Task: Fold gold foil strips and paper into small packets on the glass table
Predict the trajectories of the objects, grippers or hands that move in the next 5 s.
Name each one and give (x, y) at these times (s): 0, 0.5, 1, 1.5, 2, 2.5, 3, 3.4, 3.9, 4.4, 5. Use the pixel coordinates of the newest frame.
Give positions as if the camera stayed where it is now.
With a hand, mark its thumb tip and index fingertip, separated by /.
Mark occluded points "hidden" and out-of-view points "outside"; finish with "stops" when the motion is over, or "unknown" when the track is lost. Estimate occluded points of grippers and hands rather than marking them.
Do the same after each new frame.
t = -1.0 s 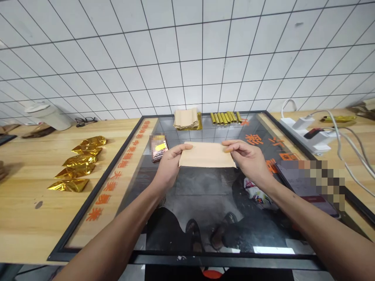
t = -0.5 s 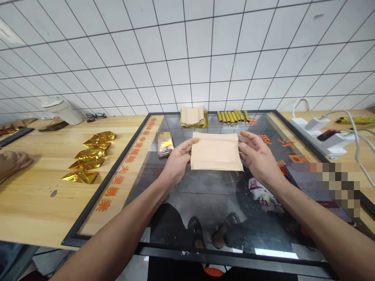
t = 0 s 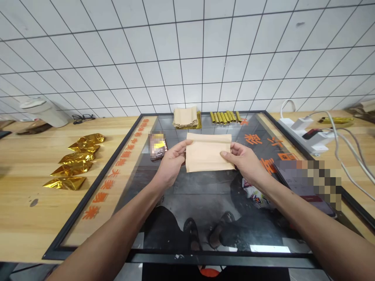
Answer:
tan paper sheet with gold foil backing: (209, 152) (210, 168) (210, 166) (206, 166) stops
left hand: (188, 161)/(192, 142) (201, 170)/(211, 165) (212, 180)/(215, 164) (209, 173)/(214, 156) (207, 178)/(203, 160) (206, 177)/(203, 158) (198, 185)/(200, 170) (221, 215)/(210, 185) (213, 223)/(203, 196) (201, 180)/(201, 172) (204, 171)/(200, 158)
right hand: (221, 153)/(221, 148) (220, 163)/(220, 142) (195, 183)/(193, 156) (200, 170)/(200, 153) (214, 161)/(213, 149) (204, 167)/(202, 154) (209, 162)/(208, 149) stops

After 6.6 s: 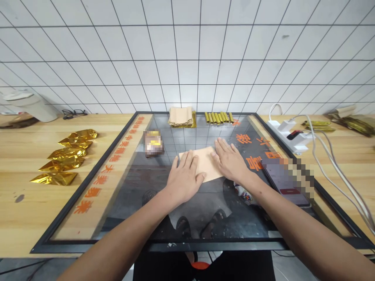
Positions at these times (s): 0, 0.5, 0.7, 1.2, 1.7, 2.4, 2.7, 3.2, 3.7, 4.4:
tan paper sheet with gold foil backing: (202, 164) (199, 166) (200, 165) (201, 162) (198, 165) (212, 170) (211, 170) (211, 171) (211, 173) (209, 173)
left hand: (203, 172)/(197, 158) (202, 172)/(196, 157) (203, 172)/(195, 156) (199, 170)/(195, 153) (202, 171)/(194, 154) (208, 181)/(210, 161) (212, 182)/(210, 157) (211, 182)/(206, 158) (211, 178)/(203, 160) (202, 172)/(201, 159)
right hand: (212, 154)/(215, 142) (203, 161)/(203, 150) (208, 159)/(207, 148) (195, 169)/(193, 152) (205, 162)/(205, 150) (189, 171)/(190, 153) (195, 165)/(197, 150) (200, 162)/(202, 149) (206, 160)/(208, 147) (214, 154)/(214, 143)

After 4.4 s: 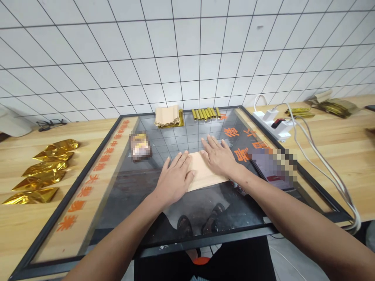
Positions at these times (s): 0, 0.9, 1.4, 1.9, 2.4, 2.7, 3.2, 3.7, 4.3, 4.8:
tan paper sheet with gold foil backing: (200, 170) (205, 168) (200, 165) (200, 167) (193, 165) (193, 166) (191, 167) (185, 170) (191, 169) (194, 167)
left hand: (192, 170)/(191, 157) (204, 170)/(199, 155) (199, 168)/(201, 154) (198, 169)/(194, 154) (184, 172)/(187, 158) (185, 171)/(188, 157) (186, 172)/(183, 155) (179, 173)/(177, 158) (192, 169)/(187, 154) (193, 164)/(191, 150)
right hand: (203, 151)/(203, 140) (207, 146)/(204, 135) (186, 157)/(189, 144) (194, 155)/(194, 144) (173, 169)/(174, 148) (178, 164)/(181, 149) (184, 161)/(185, 149) (187, 161)/(188, 149) (191, 162)/(188, 149) (191, 165)/(189, 150)

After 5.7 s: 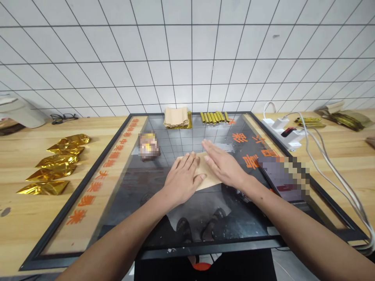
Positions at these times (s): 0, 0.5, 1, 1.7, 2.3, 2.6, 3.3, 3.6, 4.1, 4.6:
tan paper sheet with gold foil backing: (201, 170) (201, 171) (200, 170) (205, 171) (204, 171) (204, 172) (197, 161) stops
left hand: (204, 174)/(199, 158) (203, 175)/(198, 159) (201, 171)/(198, 156) (202, 173)/(199, 161) (203, 175)/(200, 162) (201, 174)/(197, 163) (193, 167)/(187, 154) (197, 170)/(187, 155) (197, 169)/(189, 155) (202, 175)/(202, 167)
right hand: (205, 158)/(201, 144) (206, 160)/(203, 148) (198, 167)/(197, 154) (208, 157)/(208, 146) (202, 168)/(202, 156) (206, 166)/(205, 154) (206, 159)/(207, 144) (212, 160)/(210, 147) (220, 153)/(218, 141) (214, 162)/(211, 150)

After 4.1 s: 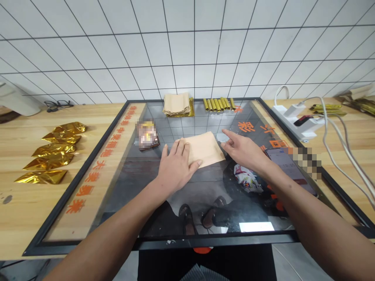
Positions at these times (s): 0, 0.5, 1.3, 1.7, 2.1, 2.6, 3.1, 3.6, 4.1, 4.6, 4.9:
left hand: (198, 160)/(189, 145) (203, 166)/(203, 158) (198, 159)/(201, 163) (195, 157)/(195, 163) (193, 156)/(191, 164) (192, 160)/(194, 163) stops
right hand: (223, 143)/(222, 130) (217, 153)/(214, 140) (214, 155)/(212, 160) (216, 154)/(216, 159) (218, 153)/(218, 157) (218, 156)/(214, 156) (213, 158)/(211, 159) (215, 157)/(213, 162) (214, 157)/(214, 162) (213, 158)/(212, 162) (213, 158)/(210, 159)

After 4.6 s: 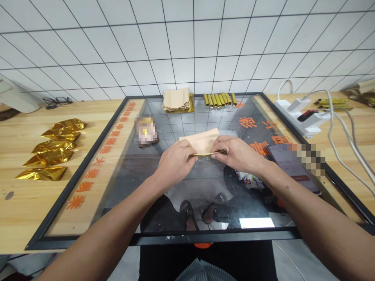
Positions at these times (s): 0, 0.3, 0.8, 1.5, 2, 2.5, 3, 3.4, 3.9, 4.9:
tan paper sheet with gold foil backing: (201, 144) (201, 144) (201, 146) (206, 153) (205, 155) (205, 157) (209, 154) (208, 156) (210, 149) (210, 149)
left hand: (194, 157)/(196, 159) (193, 156)/(195, 160) (196, 158)/(198, 162) (211, 170)/(206, 168) (207, 166)/(204, 169) (204, 165)/(196, 148) (200, 163)/(198, 144) (203, 163)/(197, 147) (209, 165)/(197, 153) (205, 165)/(208, 156)
right hand: (213, 155)/(212, 158) (213, 155)/(211, 156) (214, 154)/(211, 158) (210, 146)/(206, 151) (207, 153)/(203, 140) (206, 153)/(207, 138) (192, 158)/(193, 140) (198, 152)/(199, 140) (221, 137)/(224, 134) (199, 156)/(200, 143)

